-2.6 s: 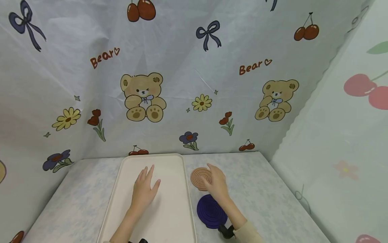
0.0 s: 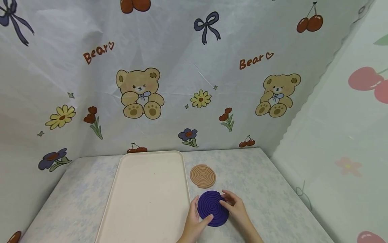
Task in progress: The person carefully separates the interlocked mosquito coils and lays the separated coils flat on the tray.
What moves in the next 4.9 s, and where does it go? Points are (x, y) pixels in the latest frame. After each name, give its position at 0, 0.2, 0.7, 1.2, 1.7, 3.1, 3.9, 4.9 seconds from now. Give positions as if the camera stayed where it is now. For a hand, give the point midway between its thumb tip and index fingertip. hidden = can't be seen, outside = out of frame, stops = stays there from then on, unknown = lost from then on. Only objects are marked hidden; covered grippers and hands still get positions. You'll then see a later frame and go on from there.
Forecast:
purple mosquito coil: (213, 208) (213, 207) (212, 206) (211, 205) (203, 197) (169, 175) (163, 176) (164, 176)
purple mosquito coil: (213, 208) (213, 207) (212, 206) (211, 205) (203, 197) (170, 175) (164, 175) (164, 174)
left hand: (207, 207) (208, 207) (208, 207) (204, 202) (193, 191) (155, 175) (149, 173) (147, 174)
right hand: (223, 197) (224, 196) (224, 196) (224, 194) (220, 188) (187, 166) (183, 168) (183, 167)

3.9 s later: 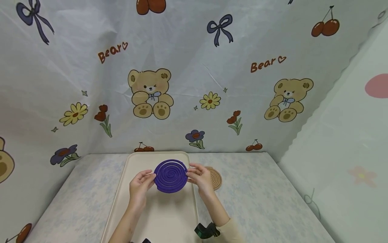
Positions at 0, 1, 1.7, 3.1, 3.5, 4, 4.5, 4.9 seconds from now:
purple mosquito coil: (170, 177) (171, 177) (172, 176) (153, 171) (148, 174) (146, 177) stops
purple mosquito coil: (171, 175) (172, 175) (174, 174) (177, 170) stops
left hand: (156, 173) (154, 173) (156, 174) (140, 174) (136, 176) (134, 179) (132, 179) (128, 179)

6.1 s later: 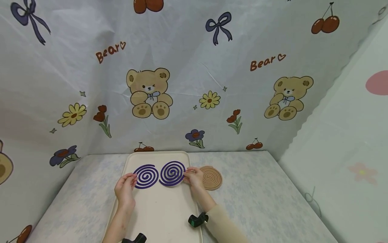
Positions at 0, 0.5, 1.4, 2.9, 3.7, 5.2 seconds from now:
left hand: (134, 175) (135, 175) (170, 174) (204, 170) (206, 173) (203, 176)
right hand: (187, 172) (190, 172) (208, 170) (223, 175) stops

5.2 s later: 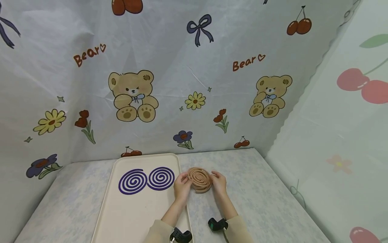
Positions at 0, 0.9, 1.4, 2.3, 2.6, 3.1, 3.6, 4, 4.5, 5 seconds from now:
tan mosquito coil: (199, 180) (200, 180) (196, 180) (178, 182) (173, 184) (166, 189) (163, 190) stops
tan mosquito coil: (199, 180) (200, 180) (196, 180) (178, 182) (173, 184) (166, 189) stops
left hand: (193, 177) (190, 176) (184, 179) (166, 177) (159, 179) (151, 185) (146, 185) (146, 186) stops
right hand: (213, 174) (212, 175) (210, 173) (196, 173) (190, 175) (185, 178) (183, 179) stops

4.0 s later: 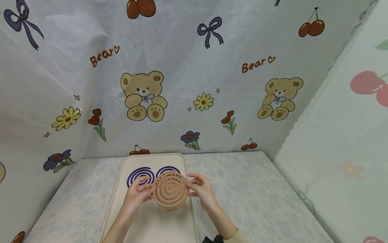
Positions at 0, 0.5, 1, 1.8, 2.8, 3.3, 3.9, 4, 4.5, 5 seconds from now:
tan mosquito coil: (170, 190) (171, 189) (169, 188) (170, 187) (171, 186) (166, 185) (159, 182) (155, 182) (145, 186) (137, 197)
left hand: (153, 184) (153, 185) (152, 186) (152, 185) (153, 184) (149, 183) (142, 181) (139, 181) (128, 184) (118, 195)

